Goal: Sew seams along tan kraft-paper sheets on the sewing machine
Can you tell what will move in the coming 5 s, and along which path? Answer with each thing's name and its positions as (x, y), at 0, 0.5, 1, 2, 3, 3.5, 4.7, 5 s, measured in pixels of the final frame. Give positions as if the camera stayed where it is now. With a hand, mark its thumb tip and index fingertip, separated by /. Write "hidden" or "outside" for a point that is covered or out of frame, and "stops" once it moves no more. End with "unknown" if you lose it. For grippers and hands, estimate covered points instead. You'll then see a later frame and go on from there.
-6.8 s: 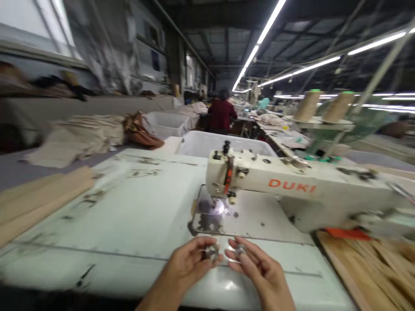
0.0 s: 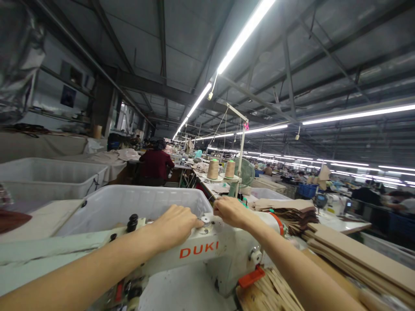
right hand: (213, 215)/(213, 217) (208, 217)/(207, 218) (212, 214)/(209, 216) (206, 219)/(205, 219) (208, 222)/(209, 222) (215, 220)/(207, 219) (209, 234)/(213, 238) (208, 231)/(210, 234)

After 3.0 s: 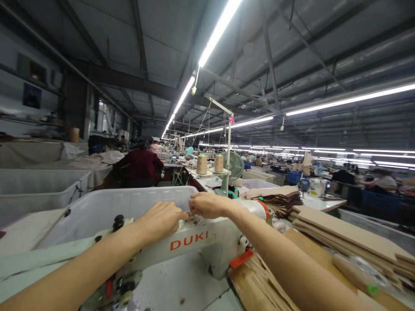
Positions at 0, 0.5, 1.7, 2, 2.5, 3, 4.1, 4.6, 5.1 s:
pink thread snips: hidden (255, 221) hidden hidden (205, 290) outside outside hidden outside
left hand: (173, 218)/(191, 217) (178, 215)/(177, 223) (179, 218)/(179, 226) (178, 218)/(179, 227) (146, 271)/(172, 280) outside unknown
right hand: (197, 213)/(198, 214) (203, 211)/(196, 211) (198, 224)/(202, 227) (197, 222)/(199, 224) (204, 296)/outside outside outside unknown

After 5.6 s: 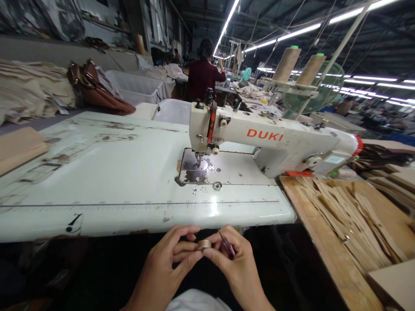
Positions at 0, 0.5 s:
pink thread snips: (228, 245) (224, 256)
left hand: (203, 252)/(198, 235) (201, 247)/(207, 235)

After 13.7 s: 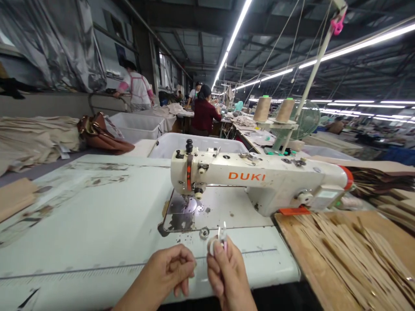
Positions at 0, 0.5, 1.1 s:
pink thread snips: (224, 241) (234, 239) (197, 270)
bobbin wound with tan thread: (213, 247) (222, 234) (183, 254)
left hand: (198, 262)/(192, 270) (207, 242)/(210, 233) (181, 259)/(194, 244)
right hand: (217, 242)/(215, 257) (224, 236)/(223, 242) (192, 268)/(184, 257)

